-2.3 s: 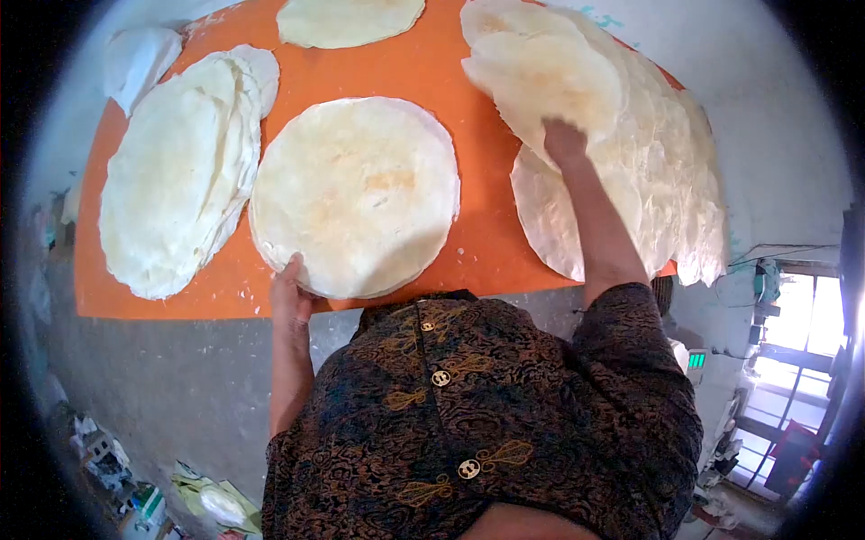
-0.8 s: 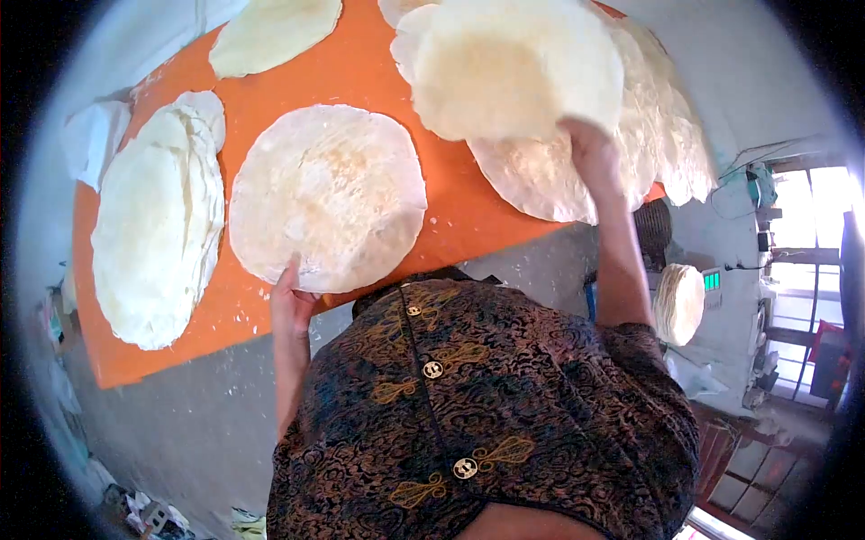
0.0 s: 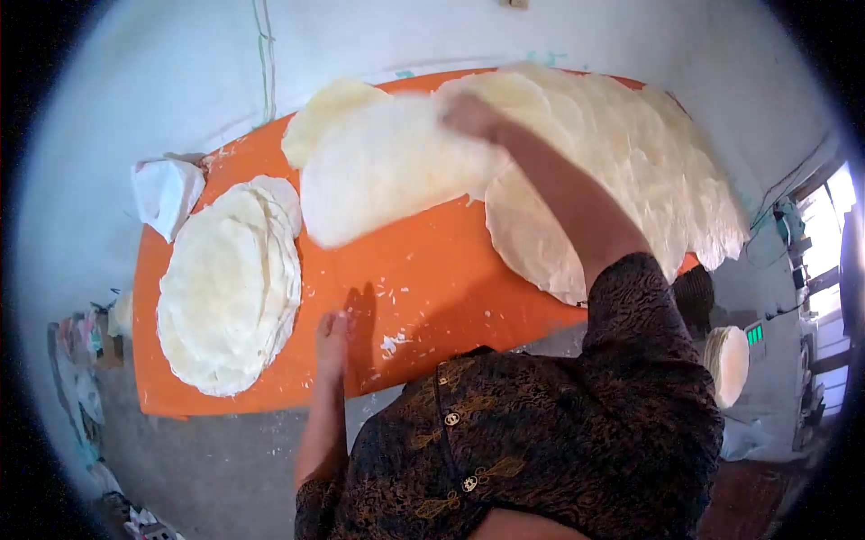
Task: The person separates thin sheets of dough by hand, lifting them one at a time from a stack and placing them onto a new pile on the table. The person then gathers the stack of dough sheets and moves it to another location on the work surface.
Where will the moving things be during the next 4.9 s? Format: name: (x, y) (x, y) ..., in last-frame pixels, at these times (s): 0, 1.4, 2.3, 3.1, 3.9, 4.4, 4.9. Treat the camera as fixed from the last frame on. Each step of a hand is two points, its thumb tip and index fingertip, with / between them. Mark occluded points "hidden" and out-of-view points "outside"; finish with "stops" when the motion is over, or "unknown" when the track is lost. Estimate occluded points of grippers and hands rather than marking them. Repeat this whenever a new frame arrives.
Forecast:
thin stack of dough sheets: (328, 115) (333, 130) (397, 271) (375, 287) (380, 283) stops
thin round dough sheet: (389, 166) (556, 217) stops
left hand: (344, 314)/(348, 313) (354, 306)/(343, 296) (346, 298)/(354, 294) (340, 332)/(351, 329) (359, 329)/(357, 321) (364, 333)/(362, 326) (333, 311)/(333, 308)
right hand: (442, 121)/(444, 116) (356, 143)/(359, 143) (462, 220)/(455, 215) (350, 212)/(343, 209) (380, 332)/(380, 327) (376, 324)/(377, 320) (366, 315)/(367, 310)

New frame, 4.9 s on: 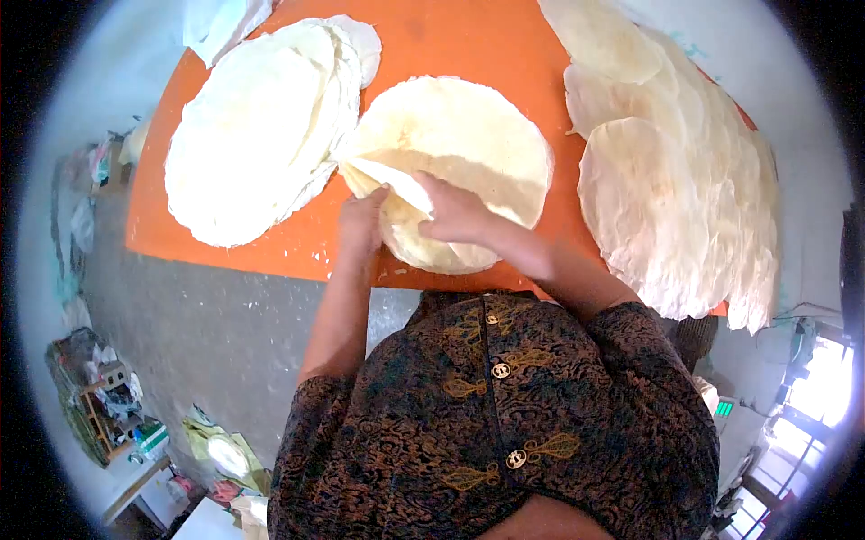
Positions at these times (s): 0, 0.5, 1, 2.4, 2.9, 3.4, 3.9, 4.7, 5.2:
thin stack of dough sheets: (449, 173) (435, 177) (439, 166) (457, 175) (426, 180) (435, 178) stops
thin round dough sheet: (453, 162) (526, 90) outside hidden hidden hidden hidden hidden hidden
thin round dough sheet: hidden (435, 179) (435, 179) (460, 169) (526, 112) (676, 89) (606, 95) stops
left hand: (384, 184)/(383, 181) (364, 203)/(365, 197) (362, 200)/(360, 199) (413, 210)/(419, 218) (352, 220)/(359, 218) (355, 219)/(362, 216) (368, 202)/(379, 193) (388, 197)/(391, 191) (377, 201)/(384, 208)
right hand: (425, 205)/(426, 198) (574, 43)/(579, 48) outside (430, 186)/(428, 175) (583, 81)/(588, 79) (662, 15)/(659, 8) (445, 187)/(443, 157) (398, 198)/(393, 190) (393, 214)/(391, 213)

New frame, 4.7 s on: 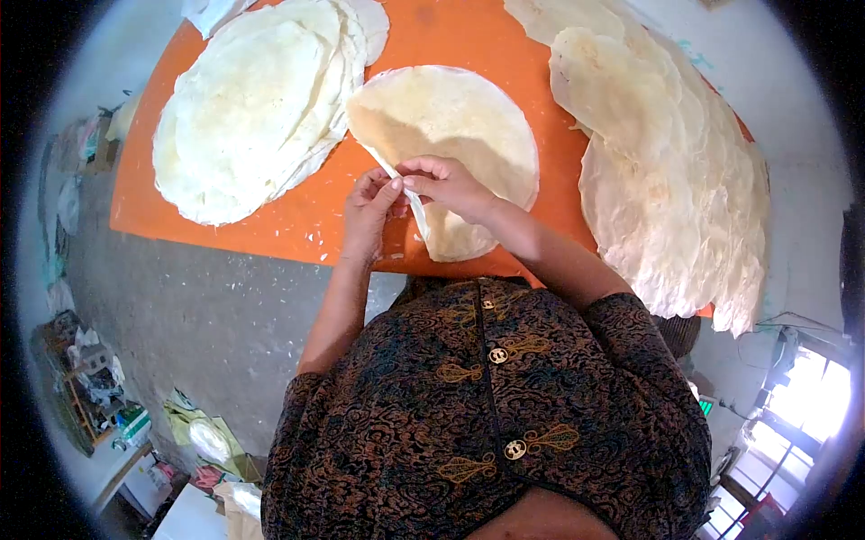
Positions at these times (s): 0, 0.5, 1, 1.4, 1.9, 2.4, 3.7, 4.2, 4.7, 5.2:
thin stack of dough sheets: (446, 155) (440, 157) (444, 158) (441, 165) (440, 162) (429, 161) (425, 160) hidden hidden hidden
thin round dough sheet: (446, 155) (442, 156) (445, 157) (434, 151) (450, 146) (616, 126) hidden hidden hidden hidden
thin round dough sheet: hidden hidden hidden hidden hidden (429, 161) outside outside stops
thin round dough sheet: hidden hidden hidden hidden hidden hidden (425, 160) (463, 143) outside (541, 27)
left hand: (394, 178)/(396, 173) (382, 183)/(388, 190) (392, 191)/(401, 182) (353, 188)/(366, 177) (358, 153)/(364, 150) (334, 181)/(340, 181) (335, 183)/(338, 182) (470, 175)/(448, 133) (388, 202)/(367, 175) (392, 198)/(369, 172)
right hand: (405, 181)/(398, 172) (397, 196)/(395, 196) (399, 181)/(397, 173) (430, 168)/(418, 157) (466, 126)/(460, 126) (738, 92)/(733, 90) (518, 15)/(514, 7) (440, 122)/(434, 115) outside (534, 137)/(536, 128)

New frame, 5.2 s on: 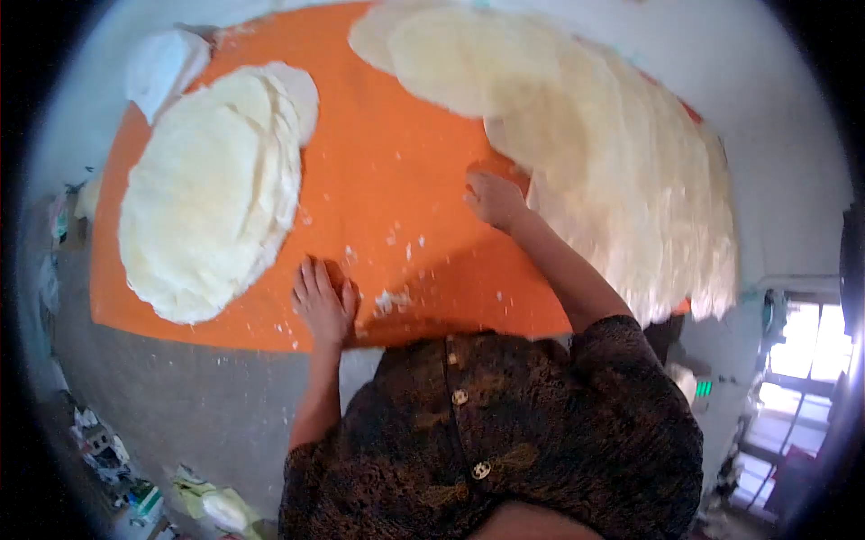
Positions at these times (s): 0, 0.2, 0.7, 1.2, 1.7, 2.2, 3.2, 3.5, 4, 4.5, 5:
thick stack of dough sheets: (212, 193) (212, 193) (212, 193) (212, 193) (212, 193) (212, 193) (206, 209) (209, 211) (205, 216) (213, 211) (204, 184)
left hand: (346, 283)/(320, 262) (346, 283)/(321, 262) (403, 344)/(383, 313) (385, 394)/(370, 377) (290, 403)/(286, 397) (254, 390)/(250, 378) (142, 295)/(155, 294) (142, 283)/(157, 284) (140, 283)/(153, 274) (158, 282)/(170, 278) (117, 246)/(127, 238)
right hand: (473, 194)/(474, 182) (477, 284)/(476, 263) (487, 319)/(492, 298) (492, 323)/(496, 305) (452, 324)/(467, 314) (440, 314)/(457, 302) (277, 295)/(282, 287) (254, 294)/(261, 287) (235, 305)/(244, 297) (240, 312)/(247, 305) (226, 299)/(227, 301)

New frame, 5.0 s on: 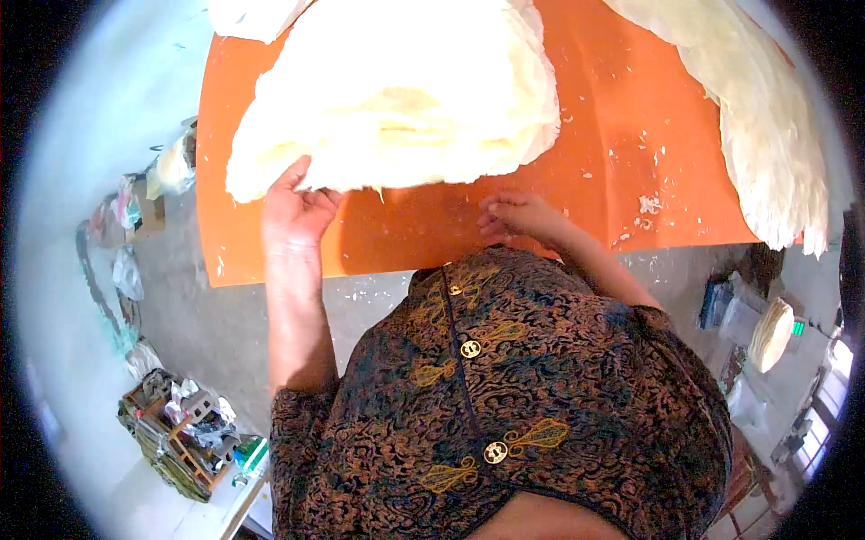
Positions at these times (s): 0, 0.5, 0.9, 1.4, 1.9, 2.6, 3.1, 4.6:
thick stack of dough sheets: (399, 84) (418, 99) (441, 100) outside (328, 143) stops
thin round dough sheet: hidden hidden hidden hidden (278, 166) (289, 148) (283, 135) (258, 127)
left hand: (302, 157)/(313, 147) (339, 176)/(363, 173) (405, 76)/(379, 51) (105, 195)/(140, 103) (278, 298)/(297, 292) (286, 225)/(294, 229) (264, 206)/(273, 207) (246, 195)/(253, 202)
right hand: (491, 207)/(482, 211) (483, 132)/(467, 139) (540, 174)/(535, 178) (183, 61)/(209, 34) (332, 171)/(338, 127) (349, 219)/(324, 193) (319, 182)/(322, 174) (280, 181)/(282, 175)

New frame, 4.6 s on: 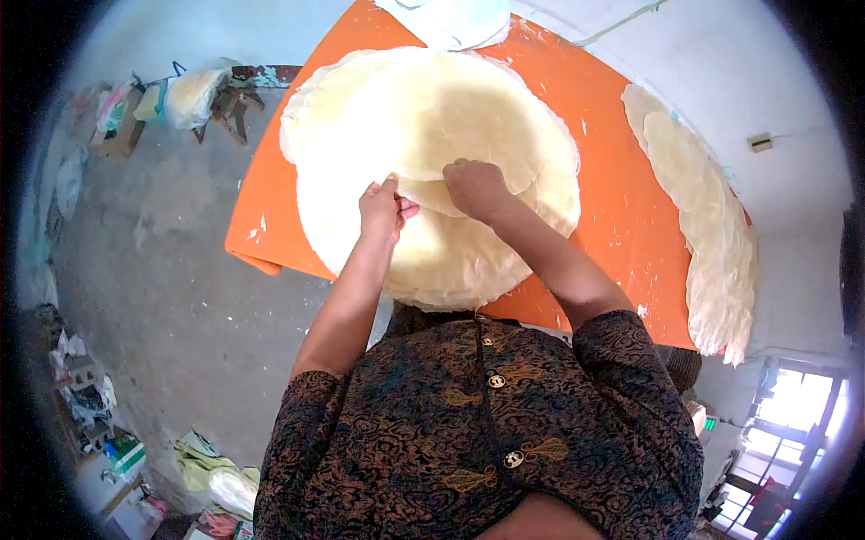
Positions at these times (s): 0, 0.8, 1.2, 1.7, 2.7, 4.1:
thin round dough sheet: (439, 124) (443, 132) (514, 85) hidden hidden hidden
thin round dough sheet: hidden hidden (430, 188) (436, 184) (487, 134) hidden
left hand: (394, 175)/(393, 186) (396, 174)/(406, 184) (351, 250)/(352, 248) (366, 247)/(364, 248) (393, 237)/(395, 235) (468, 204)/(474, 214)
right hand: (458, 189)/(456, 184) (431, 193)/(430, 178) (547, 62)/(538, 58) (448, 253)/(441, 245) (553, 107)/(556, 113) (517, 230)/(519, 214)

